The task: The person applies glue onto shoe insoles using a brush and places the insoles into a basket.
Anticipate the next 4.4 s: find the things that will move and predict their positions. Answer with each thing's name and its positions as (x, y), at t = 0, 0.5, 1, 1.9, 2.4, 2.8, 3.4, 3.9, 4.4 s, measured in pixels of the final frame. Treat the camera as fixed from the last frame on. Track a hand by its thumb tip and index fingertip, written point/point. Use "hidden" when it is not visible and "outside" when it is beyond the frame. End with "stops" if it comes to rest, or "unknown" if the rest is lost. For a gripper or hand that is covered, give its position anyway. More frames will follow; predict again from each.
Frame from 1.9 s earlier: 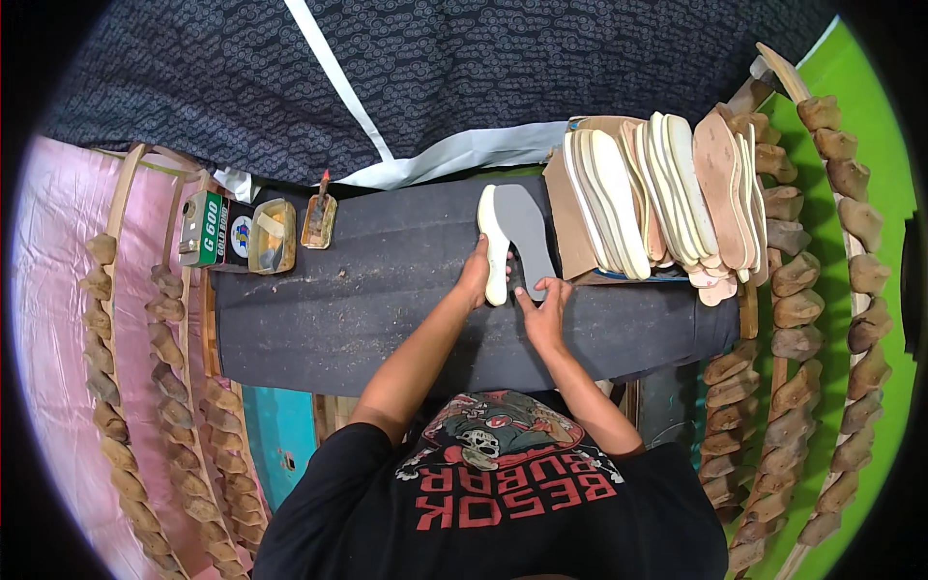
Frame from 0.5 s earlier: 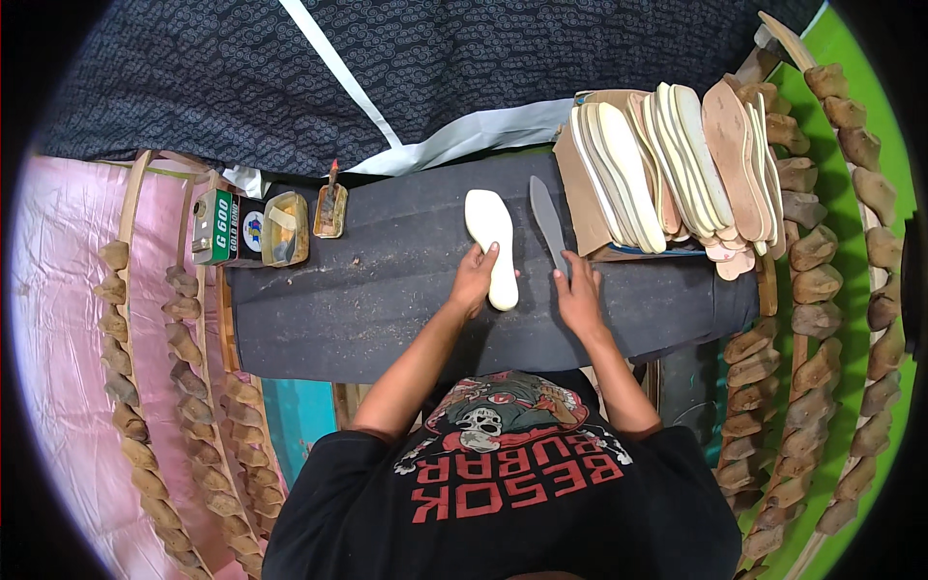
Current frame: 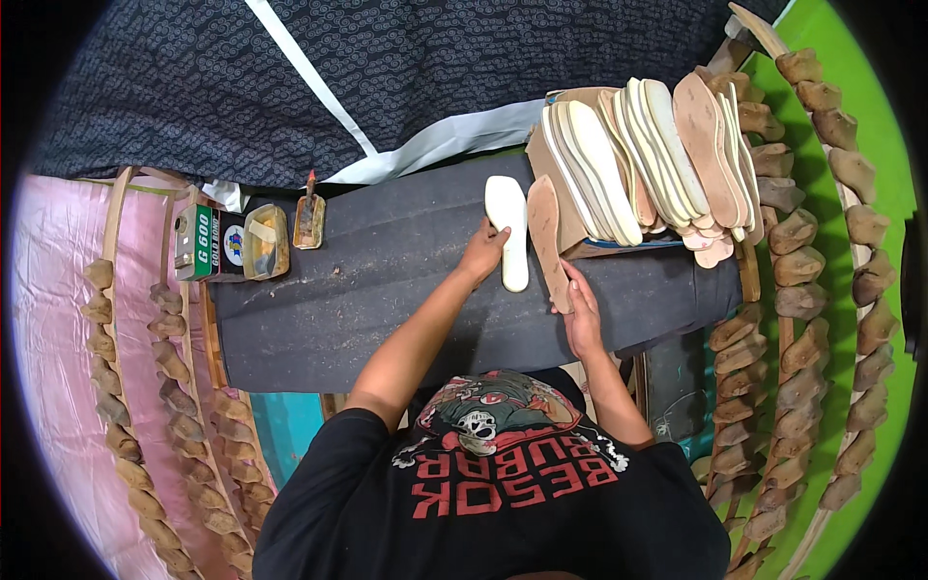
tan insole with grey back: (547, 242) (485, 264) (419, 302) (317, 319) (325, 306) stops
red-handled glue brush: (307, 203) (307, 203) (307, 203) (324, 198) (292, 207) (291, 224) (288, 229) (288, 217) (292, 232)
left hand: (509, 230)/(503, 228) (440, 234)/(492, 227) (381, 273)/(433, 269) (295, 297)/(325, 284) (302, 284)/(331, 276) stops
right hand: (572, 280)/(561, 261) (513, 290)/(493, 295) (438, 247)/(435, 239) (323, 191)/(336, 181) (299, 202)/(302, 193) (302, 222)/(304, 215) (298, 223)/(300, 215) (298, 212)/(300, 206) (302, 224)/(304, 217)

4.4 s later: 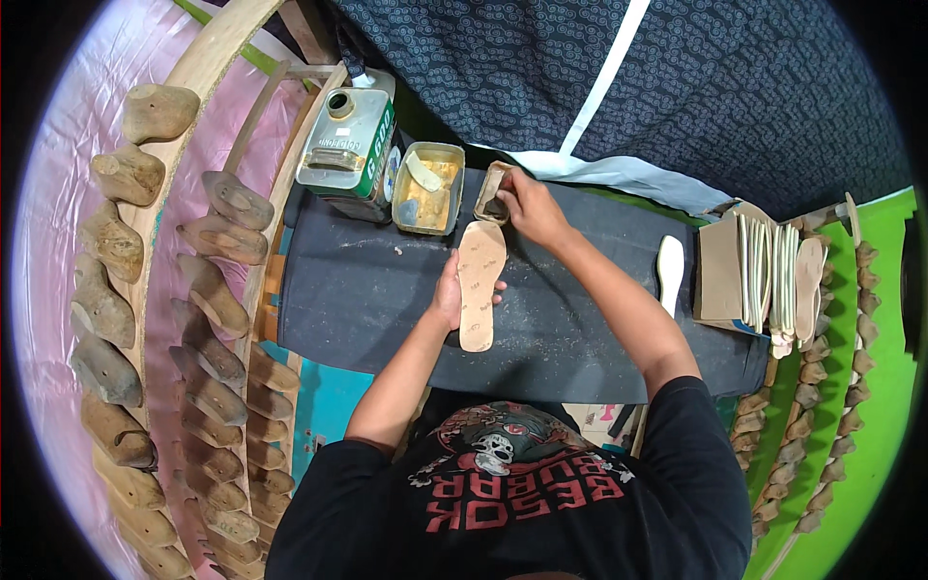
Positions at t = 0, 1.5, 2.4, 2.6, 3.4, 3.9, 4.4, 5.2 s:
tan insole with grey back: (478, 284) (484, 291) (596, 328) (612, 321) (599, 311) (624, 331) (604, 352) (490, 293)
red-handled glue brush: (500, 197) (536, 181) (665, 334) (686, 257) (668, 331) (699, 343) (669, 302) (512, 182)
left hand: (456, 248)/(493, 254) (460, 255)/(498, 255) (580, 285)/(613, 288) (594, 281)/(632, 289) (582, 272)/(620, 283) (608, 292)/(645, 306) (581, 315)/(622, 323) (458, 259)/(496, 256)
right hand: (504, 193)/(509, 186) (543, 168)/(546, 167) (654, 323)/(658, 307) (670, 255)/(677, 243) (655, 325)/(663, 312) (684, 332)/(696, 321) (656, 310)/(668, 308) (516, 188)/(510, 176)

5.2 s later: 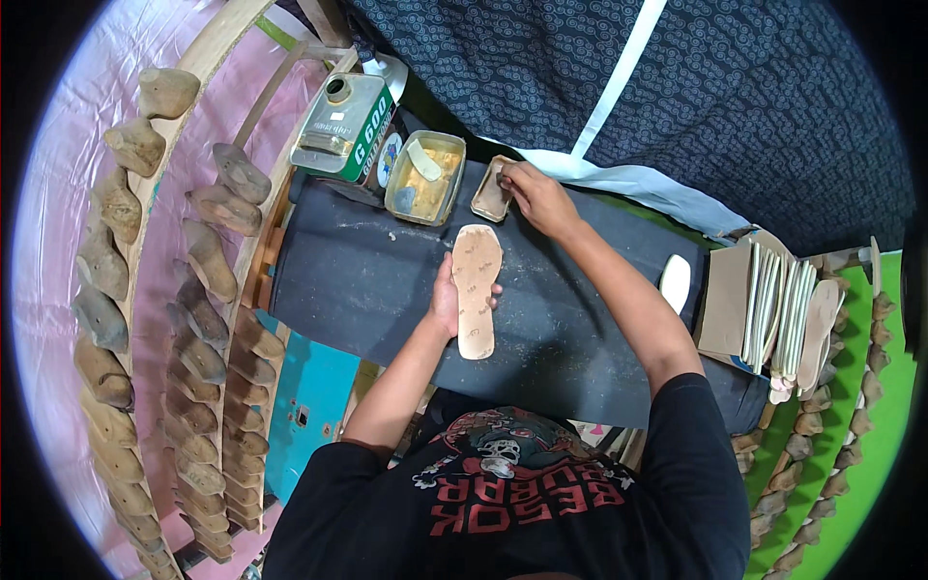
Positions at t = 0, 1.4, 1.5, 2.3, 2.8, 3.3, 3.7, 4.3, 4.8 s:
tan insole with grey back: (476, 290) (491, 298) (500, 305) (618, 356) (609, 332) (592, 336) (595, 341) stops
red-handled glue brush: (503, 178) (546, 206) (556, 228) (681, 345) (669, 307) (639, 335) (673, 298) (642, 374) (657, 356)
left hand: (446, 252)/(486, 253) (466, 257)/(508, 255) (479, 262)/(522, 265) (607, 312)/(643, 327) (596, 295)/(634, 304) (576, 293)/(617, 310) (580, 299)/(622, 321) (581, 298)/(623, 319) (590, 308)/(625, 325)
right hand: (509, 185)/(505, 172) (569, 181)/(566, 184) (579, 200)/(578, 201) (679, 349)/(690, 338) (668, 313)/(679, 298) (644, 329)/(654, 314) (676, 302)/(688, 289) (648, 374)/(658, 363) (651, 364)/(666, 351)

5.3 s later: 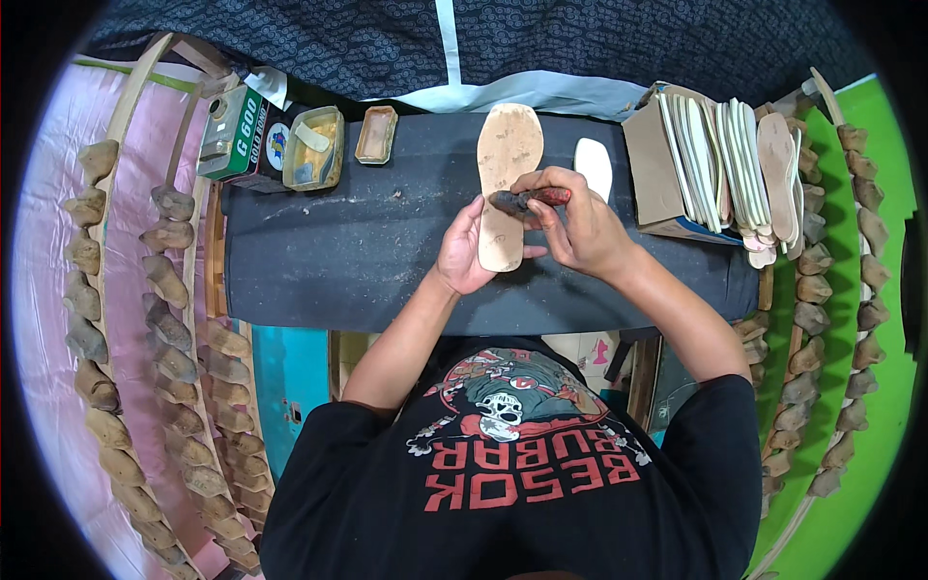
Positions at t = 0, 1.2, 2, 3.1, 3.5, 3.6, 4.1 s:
tan insole with grey back: (506, 186) (506, 167) (515, 171) (421, 263) (386, 251) (385, 247) (417, 238)
red-handled glue brush: (526, 199) (504, 190) (520, 244) (417, 117) (394, 118) (398, 114) (379, 122)
left hand: (477, 197)/(521, 186) (481, 184)/(526, 170) (492, 180)/(536, 161) (403, 271)/(431, 252) (366, 261)/(396, 244) (366, 257)/(395, 241) (388, 244)/(427, 240)
right hand: (531, 209)/(539, 179) (515, 205)/(512, 182) (533, 252)/(529, 224) (417, 118)/(421, 106) (389, 104)/(396, 99) (391, 101)/(400, 94) (438, 118)/(438, 123)

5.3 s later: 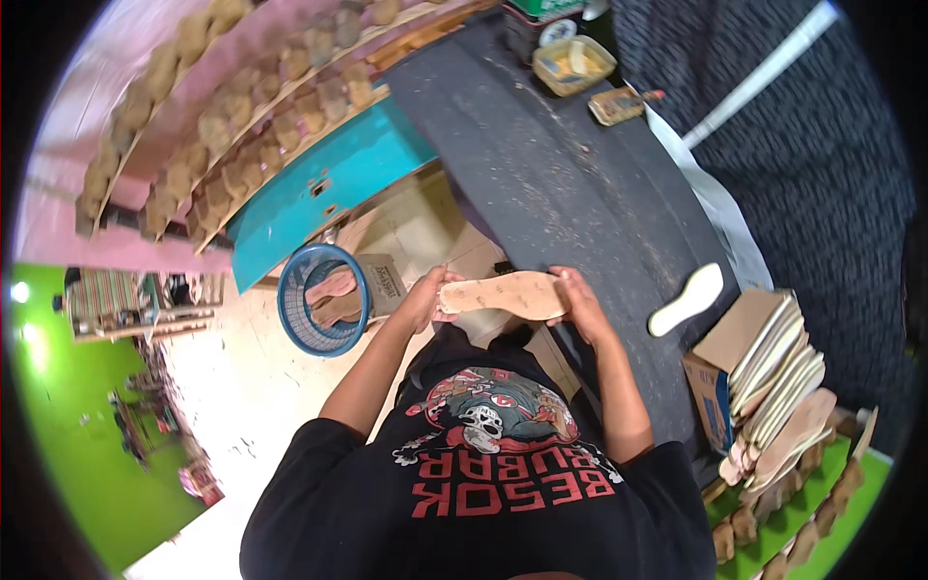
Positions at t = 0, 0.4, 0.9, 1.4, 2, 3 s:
tan insole with grey back: (503, 296) (409, 327) (332, 330) (348, 297) (337, 301) hidden
left hand: (445, 264)/(464, 282) (360, 322)/(383, 325) (298, 330)/(314, 328) (317, 304)/(324, 305) (313, 313)/(318, 313) (513, 248)/(518, 255)
right hand: (566, 273)/(553, 273) (426, 303)/(435, 304) (358, 295)/(353, 302) (356, 274)/(362, 276) (355, 281)/(363, 281) (549, 376)/(547, 363)

